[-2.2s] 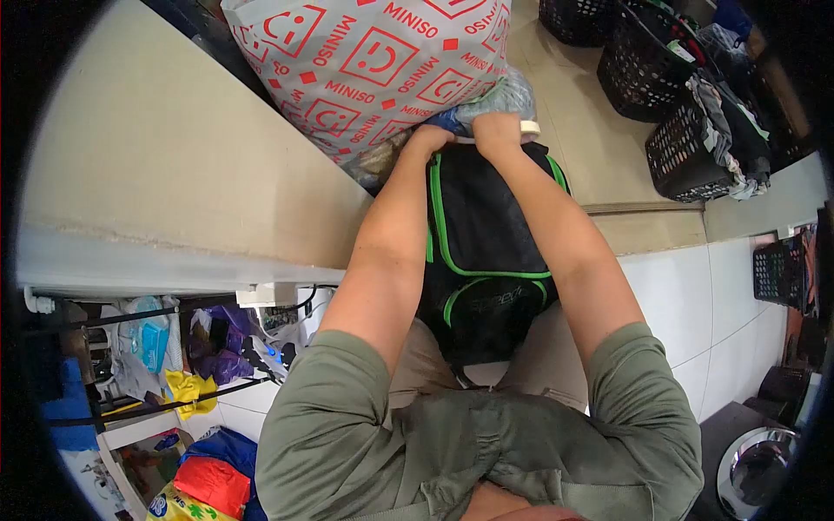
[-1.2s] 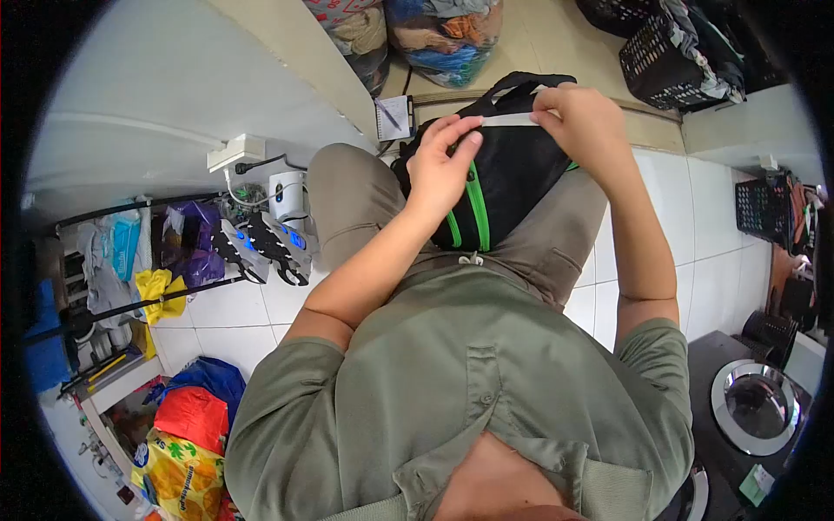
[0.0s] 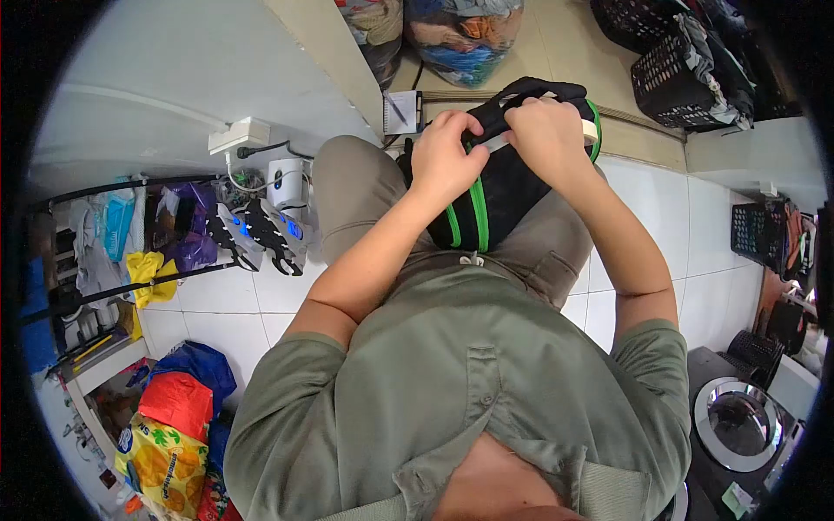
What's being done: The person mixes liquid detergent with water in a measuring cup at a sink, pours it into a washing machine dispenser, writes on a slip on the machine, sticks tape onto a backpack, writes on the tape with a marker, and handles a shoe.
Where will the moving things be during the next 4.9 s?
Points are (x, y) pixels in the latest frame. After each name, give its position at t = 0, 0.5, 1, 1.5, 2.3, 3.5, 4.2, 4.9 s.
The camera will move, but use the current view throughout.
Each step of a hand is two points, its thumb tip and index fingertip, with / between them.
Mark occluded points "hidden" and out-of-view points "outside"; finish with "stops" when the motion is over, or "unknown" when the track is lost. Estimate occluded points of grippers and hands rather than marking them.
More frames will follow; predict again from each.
black backpack with green zippers: (498, 180) (497, 176) (498, 172) (498, 173) (494, 148) (470, 138) stops
roll of masking tape: (585, 132) (586, 149) (590, 153) (594, 158) (595, 184) (57, 210) hidden hidden
strip of masking tape: (495, 142) (496, 133) (497, 136) (498, 141) (470, 107) (464, 90) stops
left hand: (483, 150)/(471, 130) (493, 138)/(485, 88) (514, 129)/(513, 98) (518, 130)/(516, 110) (493, 103)/(489, 94) (55, 222)/(53, 228) (203, 180)/(200, 181) (145, 219)/(140, 213)
right hand: (512, 135)/(522, 129) (510, 130)/(530, 109) (530, 129)/(541, 112) (531, 130)/(534, 124) (556, 176)/(560, 169) (310, 172)/(310, 130) (418, 57)/(427, 37) (471, 93)/(471, 77)

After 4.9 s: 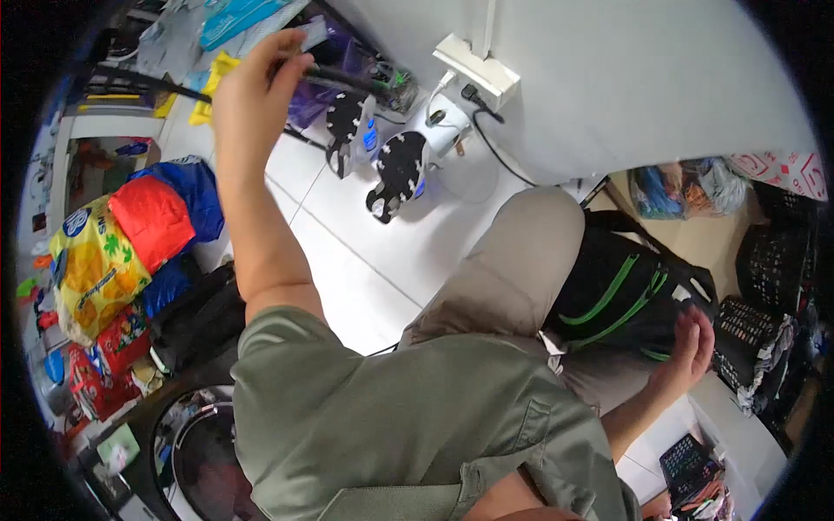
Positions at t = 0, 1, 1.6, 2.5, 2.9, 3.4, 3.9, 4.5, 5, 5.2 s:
black marker: (341, 78) (661, 371) (676, 332) (673, 338) (670, 337) (669, 333) stops
left hand: (318, 62)/(315, 45) (572, 339)/(576, 324) (391, 186)/(383, 174) (392, 201)/(389, 194) (398, 188)/(396, 176) (393, 184)/(394, 178) (397, 196)/(395, 192) (409, 248)/(406, 238) (393, 197)/(394, 185) (394, 197)/(395, 186)
right hand: (691, 331)/(698, 314) (684, 387)/(670, 369) (696, 352)/(683, 331) (693, 353)/(680, 334) (691, 354)/(677, 336) (691, 349)/(677, 331) stops

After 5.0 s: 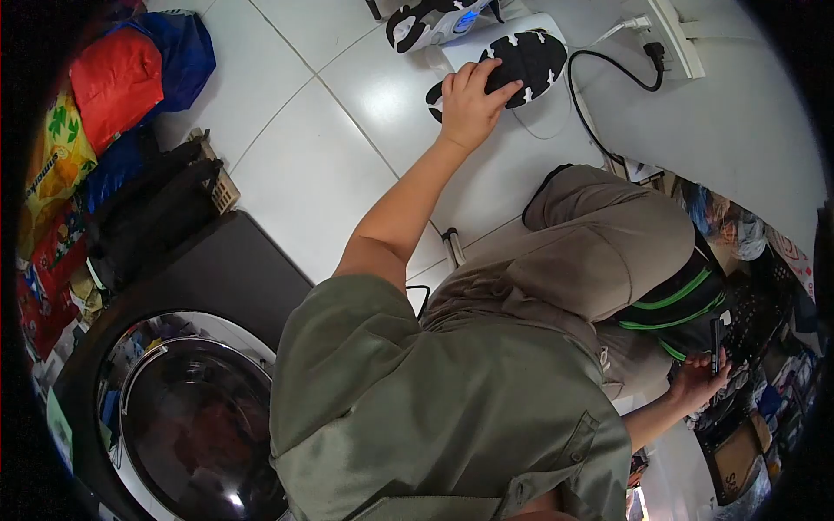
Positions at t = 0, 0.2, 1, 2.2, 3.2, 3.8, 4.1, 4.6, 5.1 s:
left hand: (503, 98)/(518, 86) (503, 98)/(517, 87) (497, 140)/(499, 129) (495, 112)/(502, 96) (514, 112)/(512, 101) (502, 136)/(502, 130) (502, 109)/(510, 101) (507, 108)/(514, 100) (510, 114)/(516, 104)

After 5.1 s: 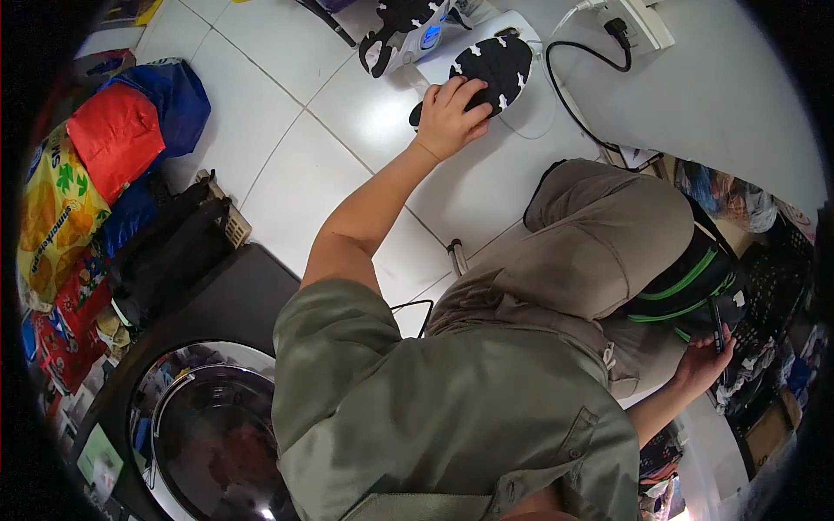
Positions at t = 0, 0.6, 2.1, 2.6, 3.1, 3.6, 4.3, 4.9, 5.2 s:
black marker: (718, 326) (717, 326) (711, 337) (677, 399) (748, 368) (746, 310) (743, 330) (734, 307) (733, 303)
black marker cap: hidden hidden hidden (663, 383) (754, 273) (739, 252) (739, 248) (739, 230) (740, 232)
left hand: (484, 123)/(486, 112) (484, 127)/(485, 121) (526, 183)/(524, 172) (652, 390)/(654, 369) (740, 297)/(755, 270) (737, 284)/(736, 245) (738, 269)/(738, 247) (742, 245)/(736, 237) (744, 246)/(737, 236)
right hand: (734, 343)/(725, 323) (733, 344)/(723, 324) (722, 356)/(717, 338) (682, 391)/(677, 392) (753, 361)/(760, 357) (745, 293)/(754, 295) (750, 328)/(750, 304) (735, 277)/(744, 286) (735, 274)/(743, 283)

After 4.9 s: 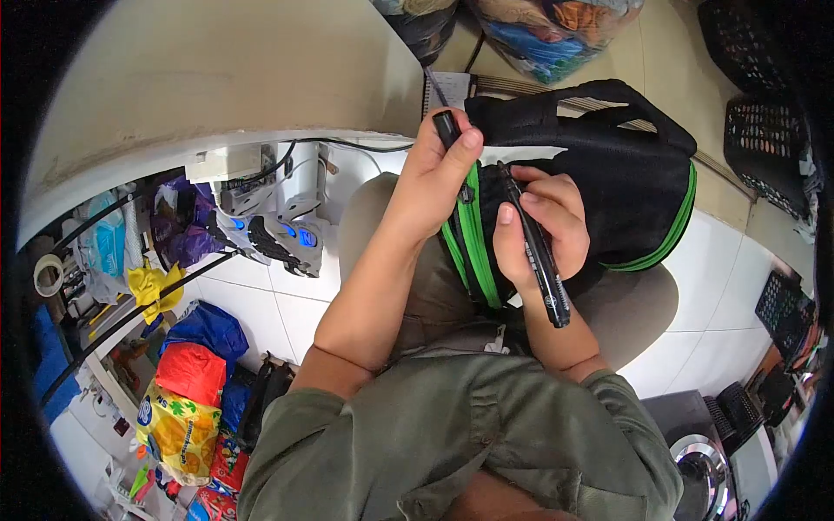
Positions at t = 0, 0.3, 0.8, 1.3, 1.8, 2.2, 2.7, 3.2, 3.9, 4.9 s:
black backpack with green zippers: (573, 189) (574, 190) (574, 190) (575, 190) (576, 189) (575, 190) (575, 189) (575, 189) (572, 189) (554, 198)
black marker: (538, 250) (529, 247) (536, 245) (540, 248) (540, 243) (542, 247) (548, 246) (553, 249) (564, 243) (654, 203)
black marker cap: (447, 129) (447, 130) (447, 129) (447, 130) (449, 129) (449, 129) (449, 131) (451, 130) (450, 129) (537, 70)
left hand: (478, 131)/(471, 130) (479, 131)/(469, 128) (479, 132)/(470, 128) (480, 131)/(470, 129) (481, 131)/(472, 128) (480, 135)/(475, 130) (479, 133)/(475, 129) (480, 134)/(477, 129) (482, 134)/(477, 129) (571, 106)/(544, 80)
right hand: (497, 202)/(528, 194) (491, 199)/(519, 195) (496, 195)/(520, 193) (502, 195)/(525, 194) (504, 194)/(531, 193) (508, 195)/(533, 194) (515, 192)/(539, 193) (528, 201)/(550, 199) (535, 197)/(562, 193) (655, 195)/(655, 170)

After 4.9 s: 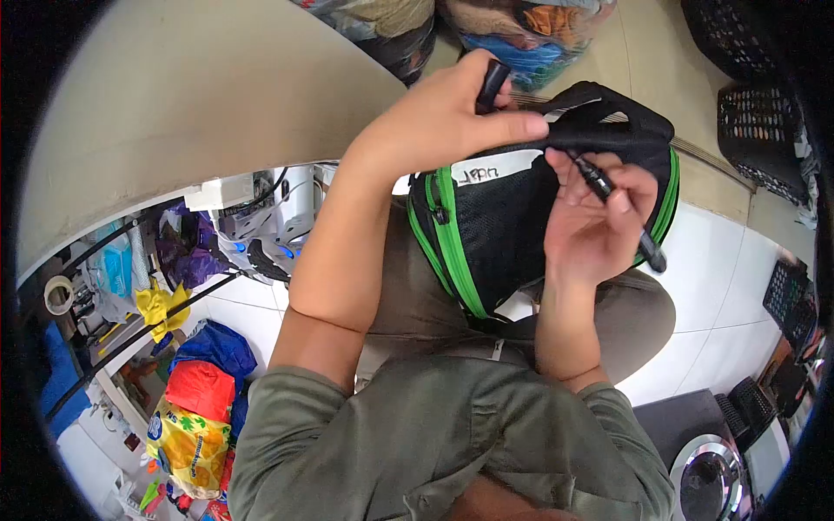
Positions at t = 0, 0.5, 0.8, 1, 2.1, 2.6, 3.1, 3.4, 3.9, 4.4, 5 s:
black backpack with green zippers: (534, 208) (529, 182) (530, 174) (528, 171) (529, 171) (528, 170) (528, 170) (527, 171) (527, 170) (527, 170) (533, 281)
black marker: (618, 210) (582, 200) (546, 206) (540, 200) (537, 199) (536, 194) (539, 193) (537, 196) (545, 193) (552, 196) (678, 332)
black marker cap: (491, 85) (497, 57) (493, 50) (489, 46) (490, 46) (491, 47) (489, 45) (491, 46) (490, 45) (489, 44) (398, 133)
left hand: (527, 117)/(501, 93) (531, 105)/(517, 75) (530, 86)/(514, 66) (528, 80)/(513, 63) (525, 78)/(518, 60) (528, 78)/(516, 61) (527, 78)/(516, 60) (528, 79)/(518, 60) (525, 78)/(517, 59) (527, 76)/(517, 58) (409, 163)/(434, 128)
right hand: (618, 201)/(619, 174) (546, 167)/(576, 151) (505, 165)/(534, 157) (499, 159)/(527, 151) (498, 156)/(525, 149) (498, 150)/(524, 145) (502, 152)/(528, 147) (503, 152)/(530, 149) (512, 152)/(537, 151) (523, 155)/(553, 151) (670, 291)/(690, 270)

